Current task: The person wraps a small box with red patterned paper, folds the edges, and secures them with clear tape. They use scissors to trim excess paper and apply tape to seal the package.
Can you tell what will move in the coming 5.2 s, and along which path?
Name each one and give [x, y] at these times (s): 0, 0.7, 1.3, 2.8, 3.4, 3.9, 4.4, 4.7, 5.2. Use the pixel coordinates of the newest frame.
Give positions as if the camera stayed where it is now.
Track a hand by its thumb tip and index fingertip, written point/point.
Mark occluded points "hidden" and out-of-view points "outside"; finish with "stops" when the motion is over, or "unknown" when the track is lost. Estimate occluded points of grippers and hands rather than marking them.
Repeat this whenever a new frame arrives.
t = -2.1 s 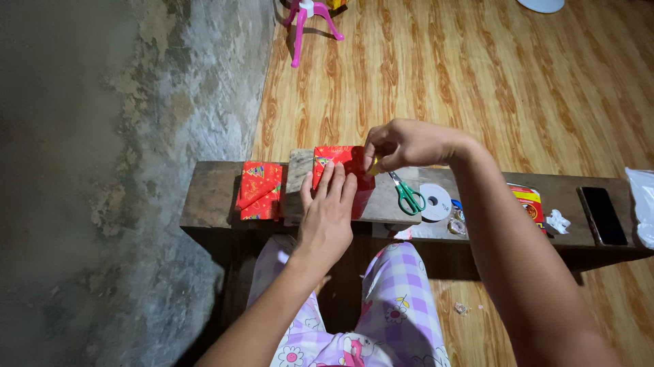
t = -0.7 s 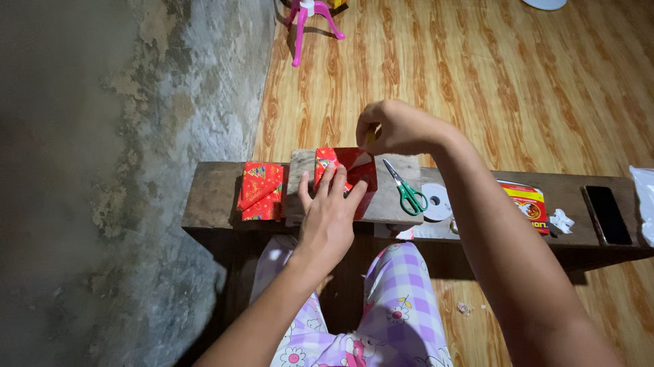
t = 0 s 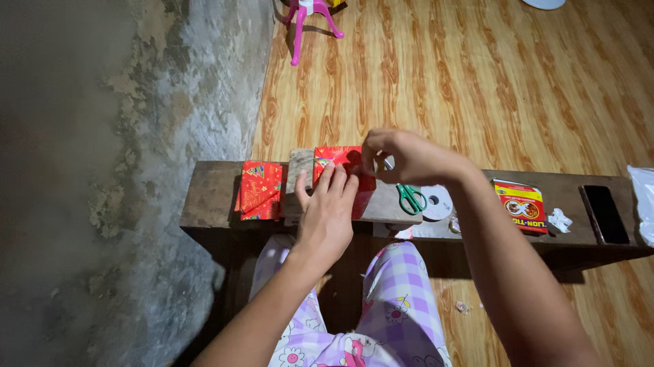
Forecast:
small clear tape roll with yellow core: [382, 163] [395, 155] [371, 155] [377, 165] [394, 167] [398, 167] [396, 167] [397, 168] [388, 169]
left hand: [341, 205]/[351, 174] [340, 204]/[357, 172] [334, 208]/[350, 175] [338, 205]/[349, 169] [351, 182]/[345, 164] [338, 161]/[338, 163] [340, 187]/[347, 165] [350, 200]/[348, 164] [354, 199]/[349, 164]
right hand: [377, 176]/[372, 170] [394, 173]/[388, 156] [376, 164]/[365, 153] [375, 174]/[375, 146] [391, 171]/[405, 139] [393, 172]/[411, 138] [391, 171]/[413, 137] [391, 172]/[414, 138] [382, 176]/[401, 139]

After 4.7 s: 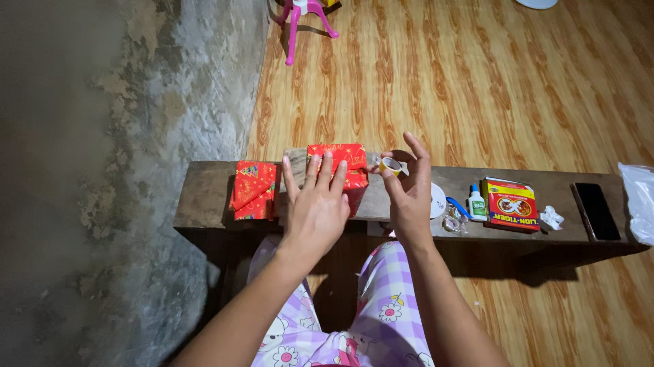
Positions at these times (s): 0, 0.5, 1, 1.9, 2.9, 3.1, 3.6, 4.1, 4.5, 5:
small clear tape roll with yellow core: [390, 165] [381, 166] [387, 167] [386, 170] [397, 165] [388, 174] [387, 164] [379, 145] [365, 144] [370, 145]
left hand: [344, 198]/[342, 162] [348, 197]/[343, 162] [342, 169]/[339, 168] [337, 166]/[335, 150] [336, 163]/[335, 160] [337, 164]/[337, 160] [333, 171]/[342, 161] [354, 201]/[355, 171] [360, 202]/[351, 167] [363, 207]/[352, 168]
right hand: [384, 170]/[407, 136] [376, 174]/[395, 136] [382, 174]/[401, 136] [380, 178]/[399, 138] [405, 164]/[390, 154] [398, 164]/[379, 171] [391, 159]/[379, 152] [378, 152]/[374, 139] [362, 150]/[357, 133] [366, 150]/[361, 132]

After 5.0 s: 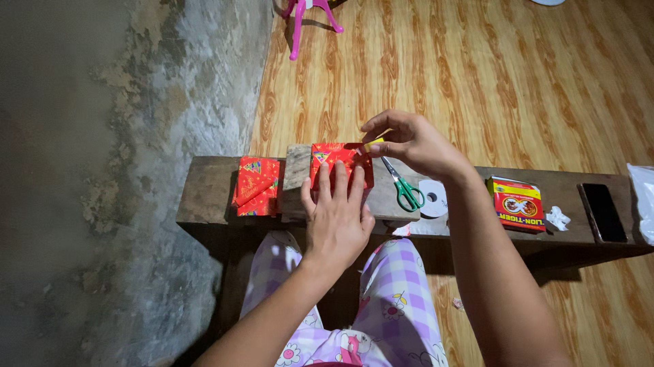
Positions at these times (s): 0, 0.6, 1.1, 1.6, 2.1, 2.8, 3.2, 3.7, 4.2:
small clear tape roll with yellow core: [374, 145] [373, 147] [402, 143] [398, 158] [395, 171] stops
left hand: [367, 207]/[356, 167] [318, 179]/[314, 141] [338, 166]/[337, 153] [342, 161]/[343, 158] [342, 163]/[341, 160] [343, 168]/[347, 165] [341, 172]/[351, 164] [343, 175]/[353, 168] [341, 179]/[357, 163]
right hand: [370, 149]/[366, 131] [372, 151]/[365, 134] [398, 140]/[393, 131] [379, 161]/[379, 166] [371, 161]/[374, 168] [371, 167]/[374, 168] [370, 166]/[375, 170] [370, 167]/[378, 171] [374, 169]/[377, 170]

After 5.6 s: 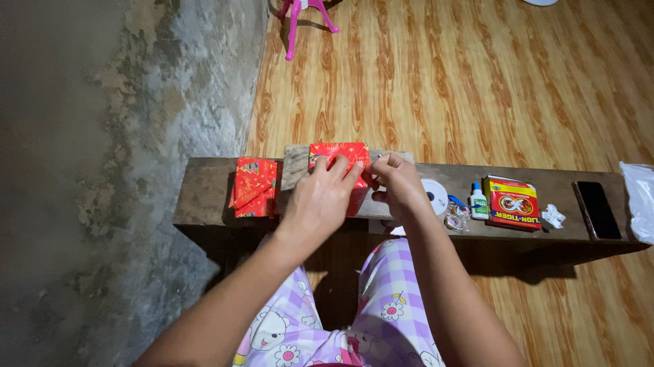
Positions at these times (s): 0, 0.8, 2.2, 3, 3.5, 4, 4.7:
small clear tape roll with yellow core: hidden [383, 165] [370, 153] [368, 155] [369, 147] [367, 142] [364, 140]
left hand: [343, 188]/[354, 162] [370, 201]/[349, 159] [354, 205]/[350, 169] [353, 207]/[354, 182] [353, 206]/[355, 181] [353, 208]/[354, 188] [354, 211]/[359, 183]
right hand: [370, 166]/[376, 169] [383, 156]/[369, 154] [367, 162]/[357, 140] [364, 162]/[355, 144] [364, 149]/[361, 135] [371, 148]/[354, 135] [365, 138]/[355, 130]

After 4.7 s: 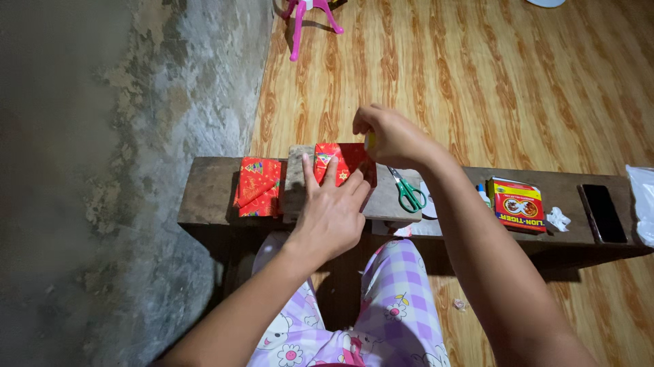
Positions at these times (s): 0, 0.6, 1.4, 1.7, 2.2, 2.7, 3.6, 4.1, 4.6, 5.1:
box wrapped in red patterned paper: [345, 169] [347, 170] [344, 168] [346, 167] [352, 185] stops
small clear tape roll with yellow core: [370, 141] [374, 138] [369, 135] [372, 137] [370, 144] [365, 145] [357, 147] stops
green-handled scissors: [406, 189] [406, 189] [406, 189] [406, 189] [406, 189] [406, 189] [398, 183] [405, 181] [417, 170] [413, 159]
left hand: [359, 211]/[364, 183] [361, 213]/[365, 182] [362, 211]/[368, 182] [363, 208]/[371, 169] [363, 161]/[358, 144] [359, 156]/[357, 135] [357, 157]/[356, 141] [353, 153]/[352, 138] [356, 153]/[353, 139] [358, 152]/[357, 140]
right hand: [371, 139]/[360, 131] [372, 139]/[366, 130] [370, 143]/[363, 129] [372, 146]/[365, 134] [369, 155]/[370, 133] [366, 154]/[371, 135] [405, 200]/[401, 186] [407, 196]/[409, 182] [440, 188]/[425, 160] [433, 175]/[423, 148]

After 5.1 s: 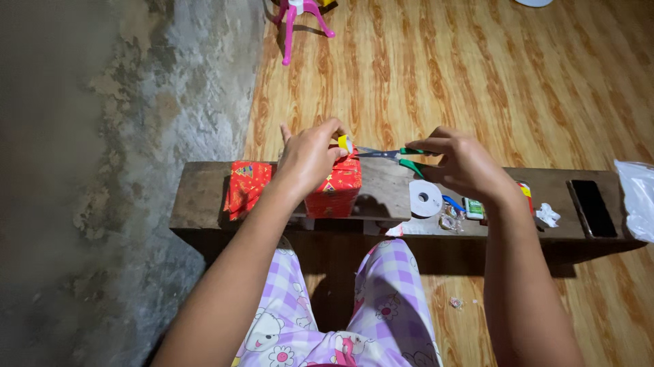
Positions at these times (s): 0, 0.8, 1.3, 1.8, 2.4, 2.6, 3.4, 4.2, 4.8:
green-handled scissors: [399, 156] [390, 157] [388, 156] [391, 152] [400, 157] [396, 179] [368, 186] hidden hidden
right hand: [421, 172]/[409, 146] [414, 174]/[395, 147] [410, 175]/[394, 148] [414, 163]/[396, 143] [409, 175]/[406, 163] [403, 193]/[408, 183] [379, 174]/[359, 153] [369, 176]/[350, 148] [374, 178]/[351, 147]

